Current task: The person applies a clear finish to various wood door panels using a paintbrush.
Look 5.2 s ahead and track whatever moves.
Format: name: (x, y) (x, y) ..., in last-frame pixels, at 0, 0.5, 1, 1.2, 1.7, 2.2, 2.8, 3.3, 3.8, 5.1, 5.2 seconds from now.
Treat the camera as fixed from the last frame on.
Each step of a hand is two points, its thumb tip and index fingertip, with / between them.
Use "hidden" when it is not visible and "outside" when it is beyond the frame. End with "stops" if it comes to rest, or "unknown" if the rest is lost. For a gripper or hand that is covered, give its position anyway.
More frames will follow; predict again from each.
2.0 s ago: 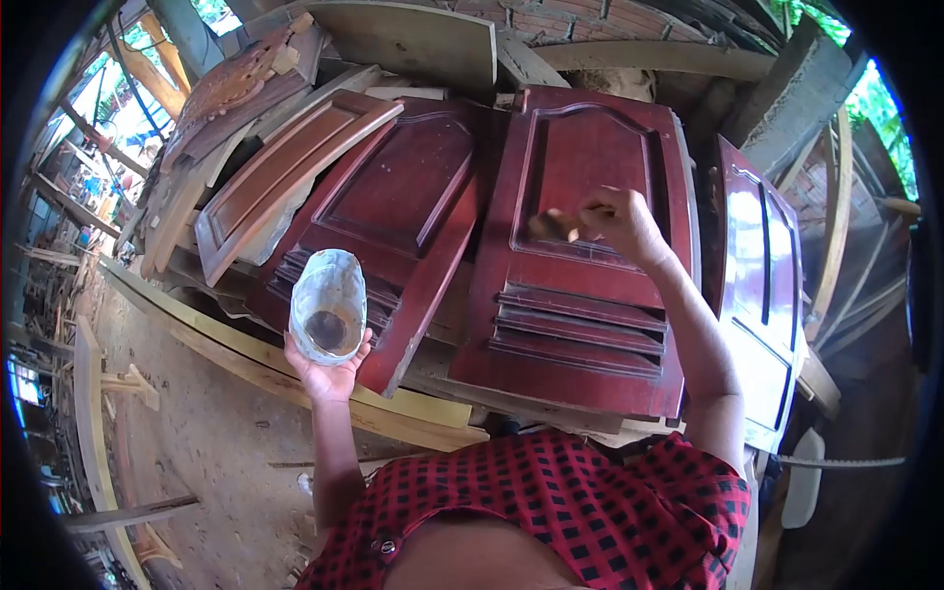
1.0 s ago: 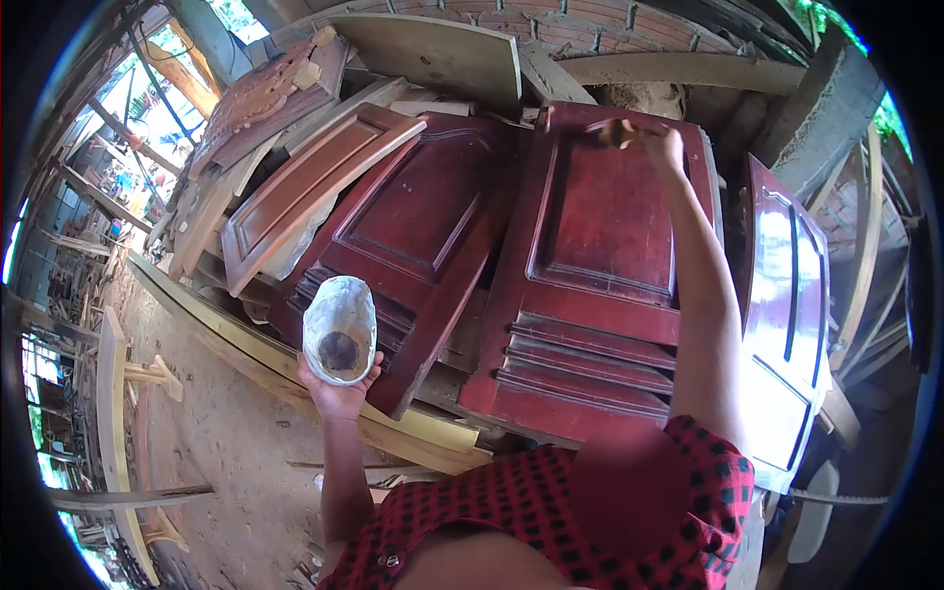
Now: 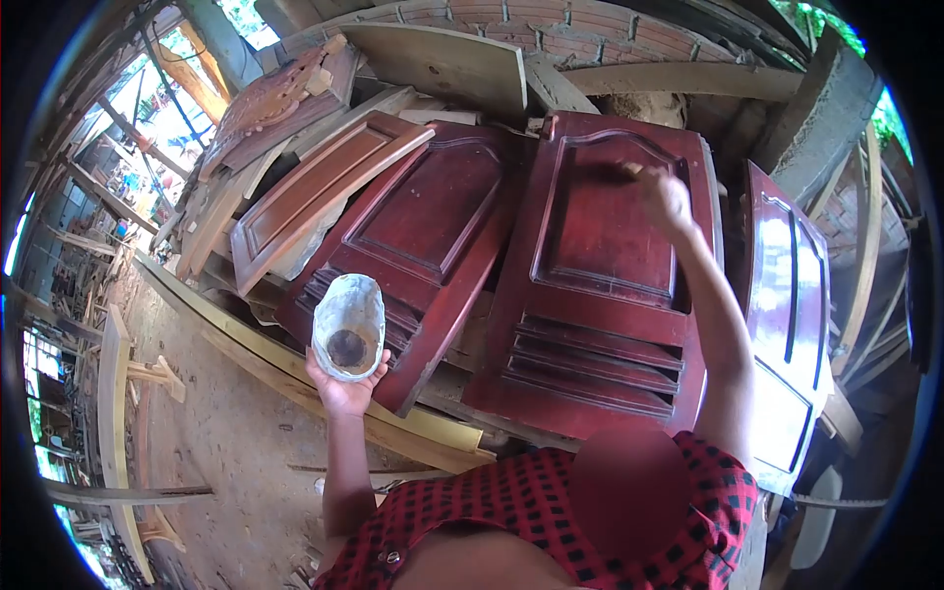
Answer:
wooden-handled paintbrush: (631, 173) (547, 241) (644, 205) (662, 168) (550, 241) (569, 136) (628, 224) (670, 260) (653, 272) (516, 450) (512, 455)
right hand: (647, 189)/(636, 176) (564, 239)/(556, 236) (658, 167)/(661, 172) (669, 154)/(672, 158) (564, 199)/(561, 201) (568, 140)/(566, 135) (646, 191)/(642, 193) (660, 260)/(664, 258) (650, 254)/(655, 251) (520, 463)/(523, 459) (521, 471)/(525, 457)

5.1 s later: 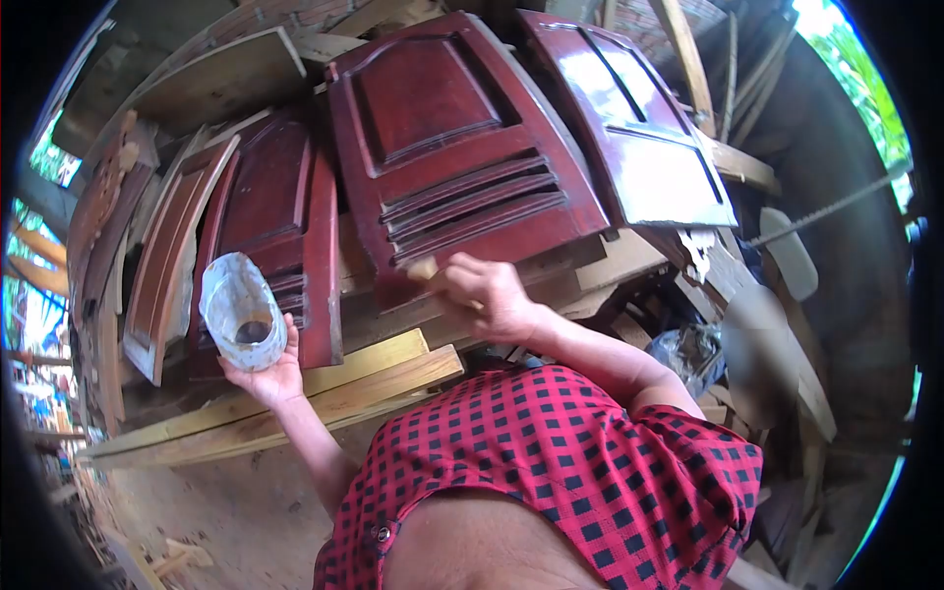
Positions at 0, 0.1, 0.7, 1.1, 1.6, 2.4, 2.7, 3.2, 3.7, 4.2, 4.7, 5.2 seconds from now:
cut plastic bottle container: (243, 313) (245, 312) (249, 310) (261, 297) (528, 182) (569, 136) (550, 135) (554, 135) (555, 135) (550, 135) stops
wooden-handled paintbrush: (438, 280) (438, 285) (642, 211) (747, 225) (683, 138) (686, 156) (737, 202) (681, 164) (715, 148) (645, 111) (703, 134) (752, 198)
left hand: (219, 356)/(239, 315) (221, 356)/(239, 315) (227, 352)/(241, 313) (240, 332)/(260, 295) (480, 166)/(502, 165) (573, 151)/(555, 119) (520, 120)/(548, 133) (523, 119)/(550, 132) (528, 118)/(549, 131) (521, 119)/(542, 132) stops
right hand: (453, 291)/(450, 283) (459, 296)/(450, 277) (672, 202)/(668, 201) (752, 219)/(751, 222) (721, 145)/(711, 145) (707, 147)/(703, 151) (753, 196)/(752, 198) (688, 164)/(690, 162) (721, 144)/(719, 148) (668, 109)/(664, 109) (710, 137)/(708, 133) (756, 180)/(753, 178)

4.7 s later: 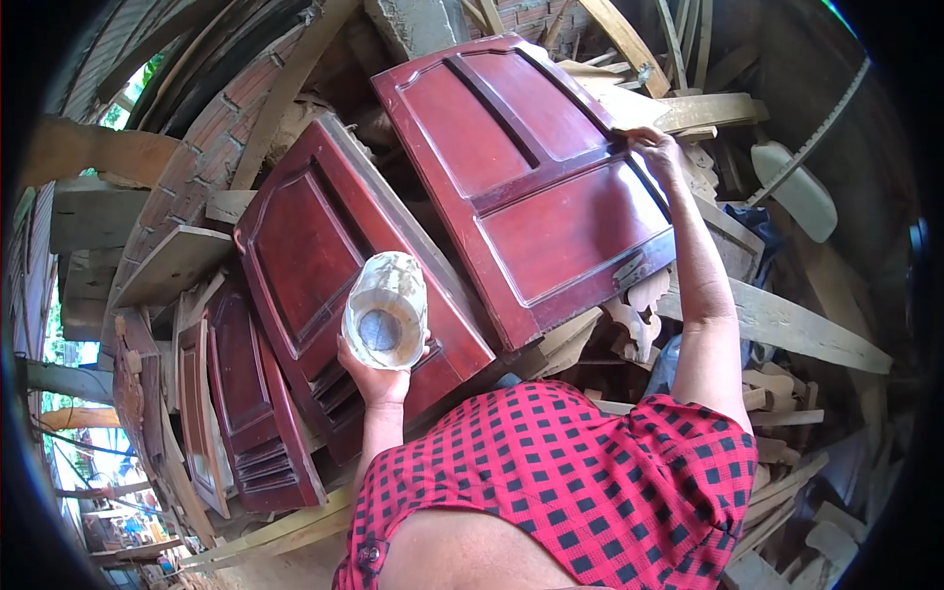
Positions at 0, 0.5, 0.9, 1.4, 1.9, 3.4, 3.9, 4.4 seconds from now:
wooden-handled paintbrush: (622, 139) (702, 221) (613, 131) (473, 203) (413, 127) (509, 254) (631, 162) (522, 176)
right hand: (633, 140)/(630, 134) (704, 193)/(700, 189) (606, 125)/(611, 124) (487, 161)/(488, 165) (419, 132)/(416, 127) (523, 230)/(524, 229) (632, 156)/(636, 155) (533, 141)/(535, 142)

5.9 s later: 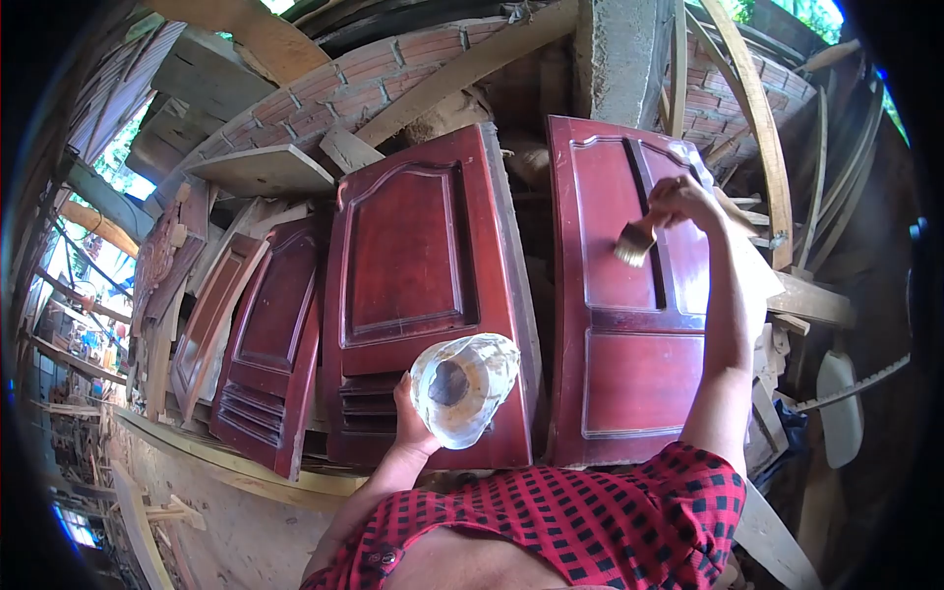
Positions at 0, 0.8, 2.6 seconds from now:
wooden-handled paintbrush: (643, 233) (570, 119) (675, 190)
right hand: (655, 203)/(653, 202) (588, 119)/(585, 117) (691, 235)/(690, 229)

